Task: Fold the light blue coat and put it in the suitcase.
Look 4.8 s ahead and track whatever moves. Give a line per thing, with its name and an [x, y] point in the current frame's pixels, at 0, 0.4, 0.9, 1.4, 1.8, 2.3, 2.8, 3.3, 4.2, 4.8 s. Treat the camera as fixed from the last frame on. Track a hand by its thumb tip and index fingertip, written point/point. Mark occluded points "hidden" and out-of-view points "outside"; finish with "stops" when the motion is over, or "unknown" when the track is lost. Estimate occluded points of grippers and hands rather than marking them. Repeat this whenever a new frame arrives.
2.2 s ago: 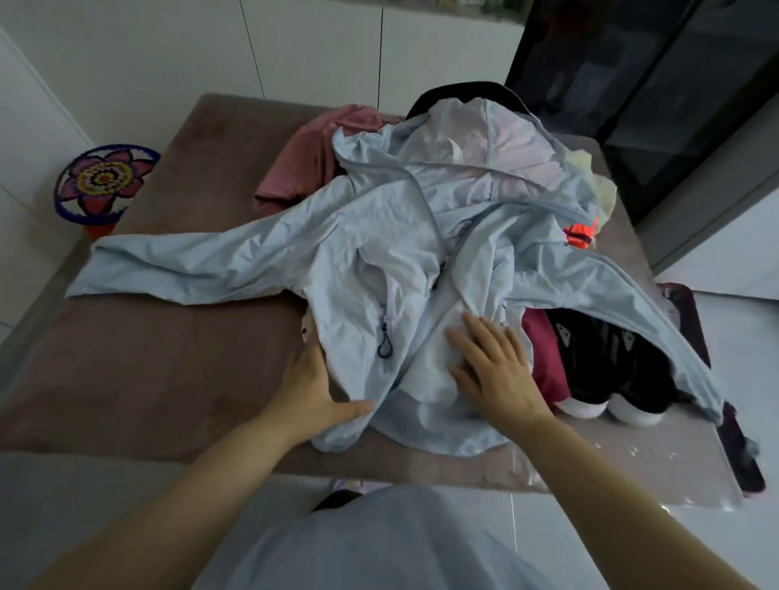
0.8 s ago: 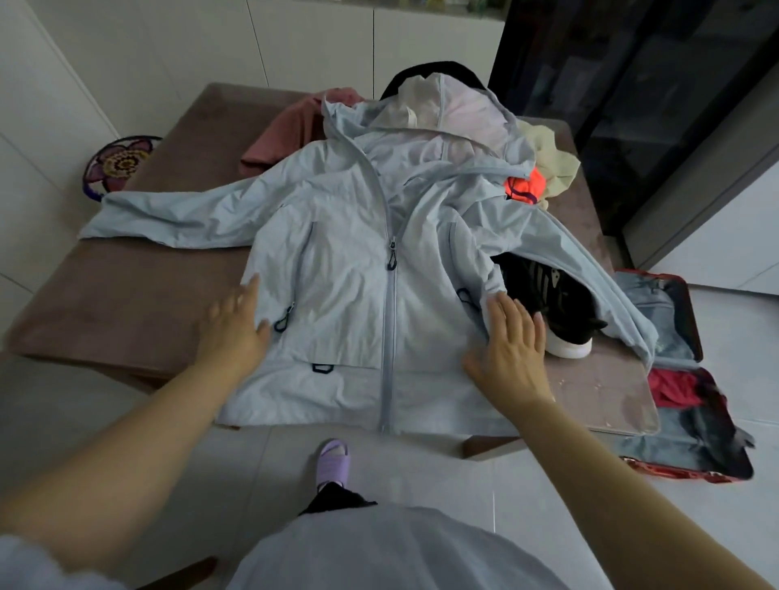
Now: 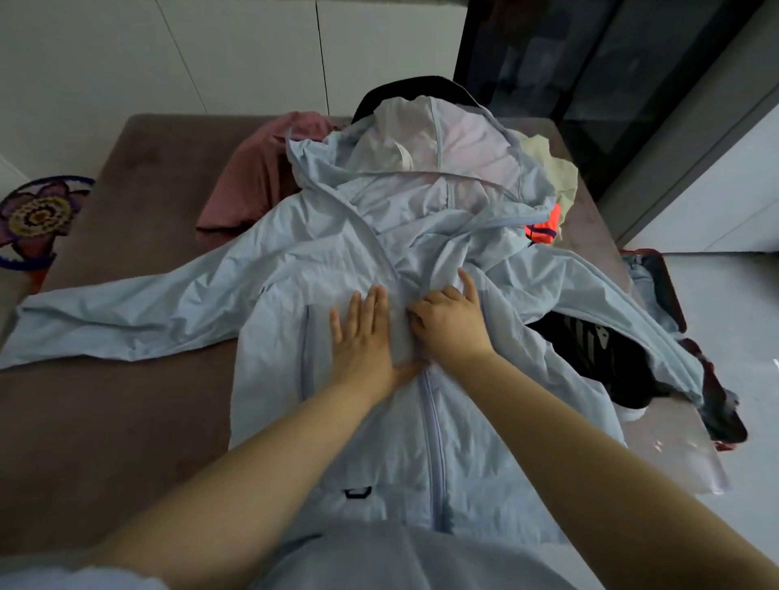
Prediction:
light blue hooded coat: [402, 310] [410, 291] [405, 277] [419, 278] [421, 286] [406, 284] [403, 281] [405, 261] [398, 264] [406, 226]
left hand: [431, 353]/[374, 281] [434, 354]/[379, 279] [426, 326]/[386, 289] [399, 185]/[390, 201] [422, 221]/[411, 237] [356, 149]/[332, 136] [366, 135]/[339, 142] [343, 109]/[351, 85] [306, 102]/[326, 112] [317, 21]/outside
right hand: [428, 335]/[424, 336] [440, 244]/[427, 248] [409, 139]/[401, 143] [414, 172]/[409, 180] [426, 163]/[422, 168] [469, 152]/[463, 138] [484, 107]/[489, 95] [501, 65]/[475, 50] [413, 102]/[422, 113] outside

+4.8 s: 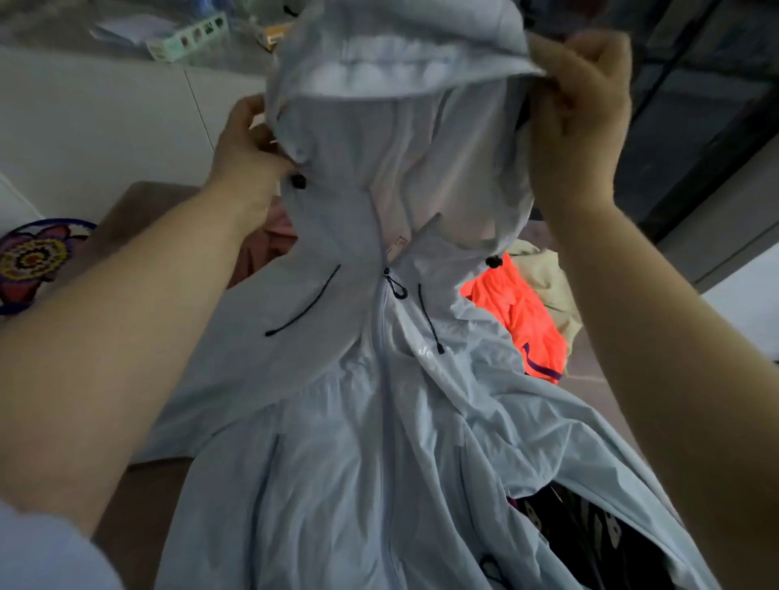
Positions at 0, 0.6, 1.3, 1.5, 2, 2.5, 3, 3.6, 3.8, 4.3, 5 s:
light blue hooded coat: [383, 383] [370, 477] [372, 489] [380, 506] [366, 509] [407, 539] [428, 586] outside outside outside outside
left hand: [311, 152]/[296, 119] [254, 362]/[297, 353] [356, 453]/[365, 377] [365, 465]/[374, 393] [491, 537]/[496, 446] [543, 486]/[520, 469] [674, 555]/[675, 487] outside outside [671, 462]/[634, 455] [557, 576]/[507, 512]
right hand: [548, 83]/[531, 41] [432, 427]/[423, 402] [386, 449]/[398, 393] [417, 498]/[415, 452] [631, 581]/[624, 544] [737, 567]/[740, 538] [726, 533]/[705, 503] outside outside outside outside

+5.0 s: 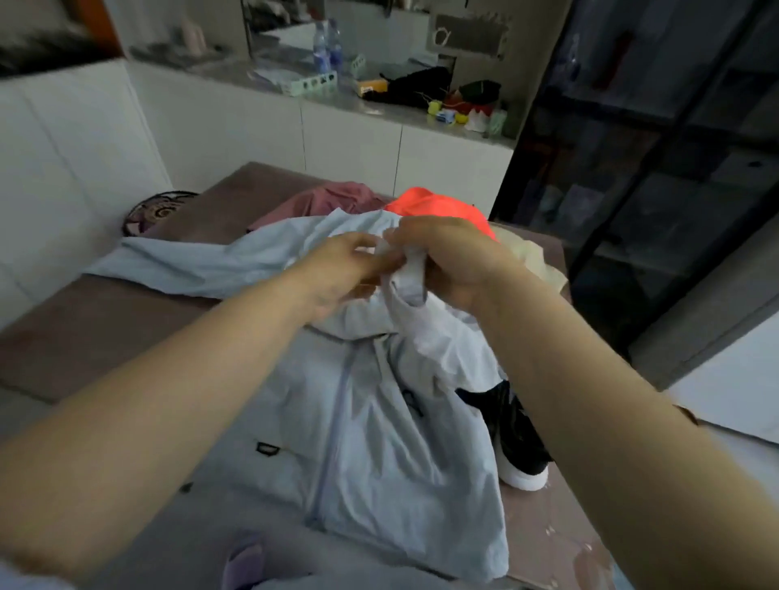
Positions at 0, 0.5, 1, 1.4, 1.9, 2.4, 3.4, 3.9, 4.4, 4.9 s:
light blue hooded coat: [353, 353] [282, 293] [337, 317] [343, 312] [349, 319] [318, 310] [303, 299] [299, 297] [351, 338] [348, 359]
left hand: [409, 258]/[402, 257] [257, 235]/[264, 241] [238, 246]/[239, 243] [254, 226]/[244, 233] [315, 291]/[326, 262] [277, 281]/[259, 250] [111, 282]/[94, 261] [128, 259]/[117, 233] [206, 301]/[232, 286] [254, 262]/[266, 233]
right hand: [379, 237]/[374, 241] [230, 254]/[250, 220] [462, 297]/[474, 285] [491, 265]/[489, 273] [423, 329]/[465, 294] [314, 303]/[342, 267] [170, 306]/[185, 275] [159, 293]/[174, 263] [226, 247]/[228, 233] [345, 260]/[374, 277]

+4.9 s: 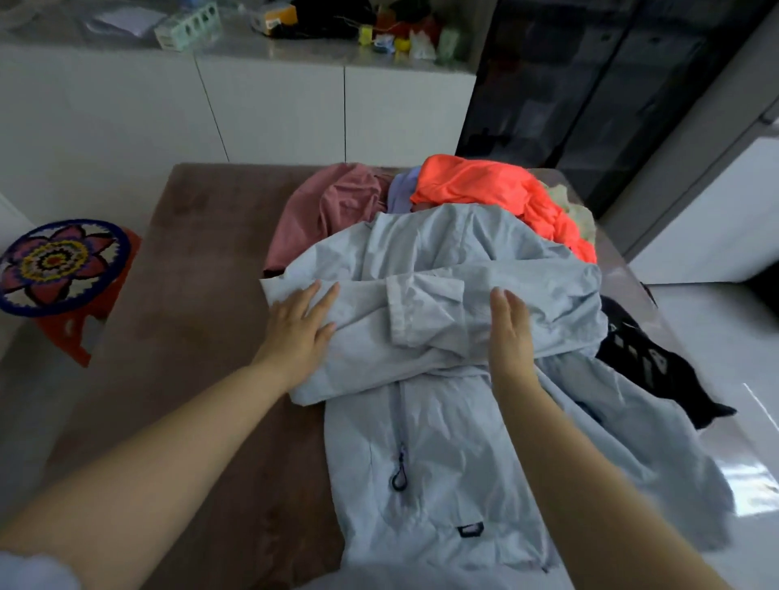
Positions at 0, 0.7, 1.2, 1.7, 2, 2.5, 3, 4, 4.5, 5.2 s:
light blue hooded coat: [450, 377] [458, 375] [458, 380] [454, 377] [460, 381] [468, 374] [471, 363] [505, 346] [460, 313] [445, 321]
left hand: [332, 320]/[329, 278] [343, 285]/[332, 249] [354, 258]/[340, 266] [448, 321]/[432, 285] [454, 352]/[424, 305] [390, 494]/[356, 448] outside/[355, 538] [344, 401]/[341, 388] [373, 335]/[349, 259] [299, 231]/[300, 257]
right hand: [486, 292]/[499, 294] [594, 320]/[588, 312] [597, 309]/[591, 296] [523, 325]/[526, 284] [533, 334]/[542, 288] [602, 411]/[611, 362] [692, 532]/[702, 540] [739, 343]/[738, 317] [632, 268]/[637, 269] [610, 224]/[612, 250]

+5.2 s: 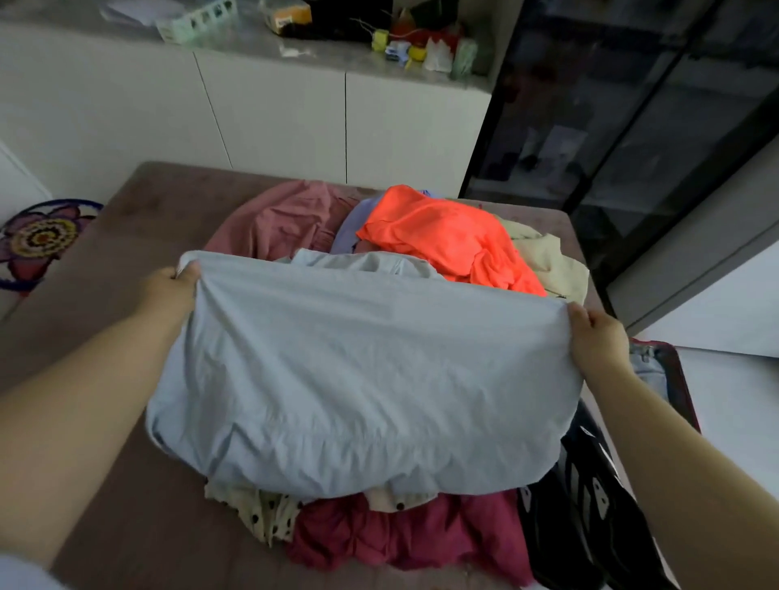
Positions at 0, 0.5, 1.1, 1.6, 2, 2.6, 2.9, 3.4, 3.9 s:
light blue hooded coat: [371, 377] [372, 367] [372, 364] [366, 362] [359, 366] [336, 383] [290, 402] [271, 388] [281, 386]
left hand: [195, 260]/[196, 288] [229, 273]/[211, 270] [333, 359]/[328, 309] [473, 482]/[463, 411] [488, 456]/[472, 387] [453, 461]/[458, 450] [359, 421]/[263, 336] [244, 433]/[233, 403] [253, 410]/[223, 373]
right hand: [576, 302]/[572, 335] [565, 291]/[562, 314] [448, 402]/[469, 348] [478, 487]/[489, 402] [510, 441]/[477, 427] [515, 375]/[510, 361] [347, 291]/[343, 286] [314, 324]/[321, 256] [286, 345]/[269, 270]

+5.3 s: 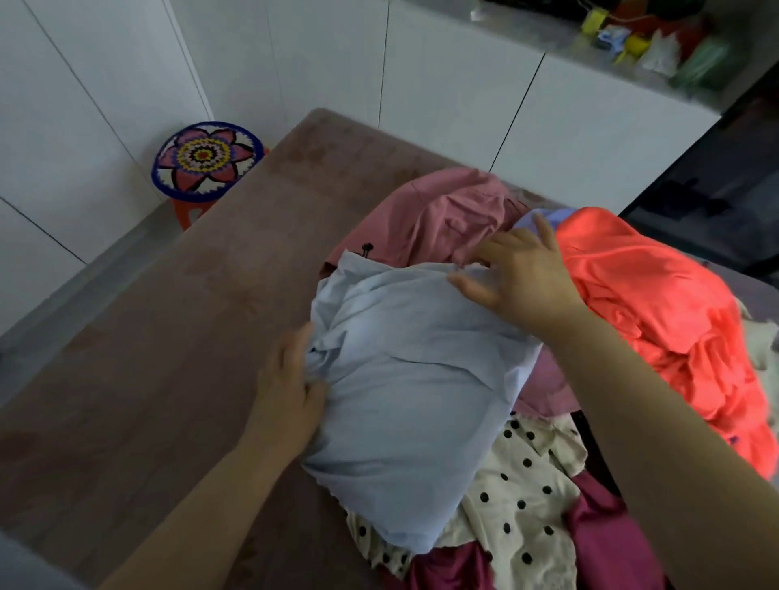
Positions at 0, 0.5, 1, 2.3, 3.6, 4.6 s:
light blue hooded coat: [414, 389] [408, 396] [420, 395] [456, 478] [444, 432] [444, 467]
left hand: [321, 373]/[307, 324] [356, 314]/[357, 315] [380, 372]/[392, 321] outside/[457, 499] [437, 432]/[427, 362] [375, 458]/[352, 388]
right hand: [454, 272]/[471, 266] [496, 265]/[514, 258] [416, 386]/[437, 320] outside/[509, 558] [539, 378]/[525, 347] [428, 465]/[433, 373]

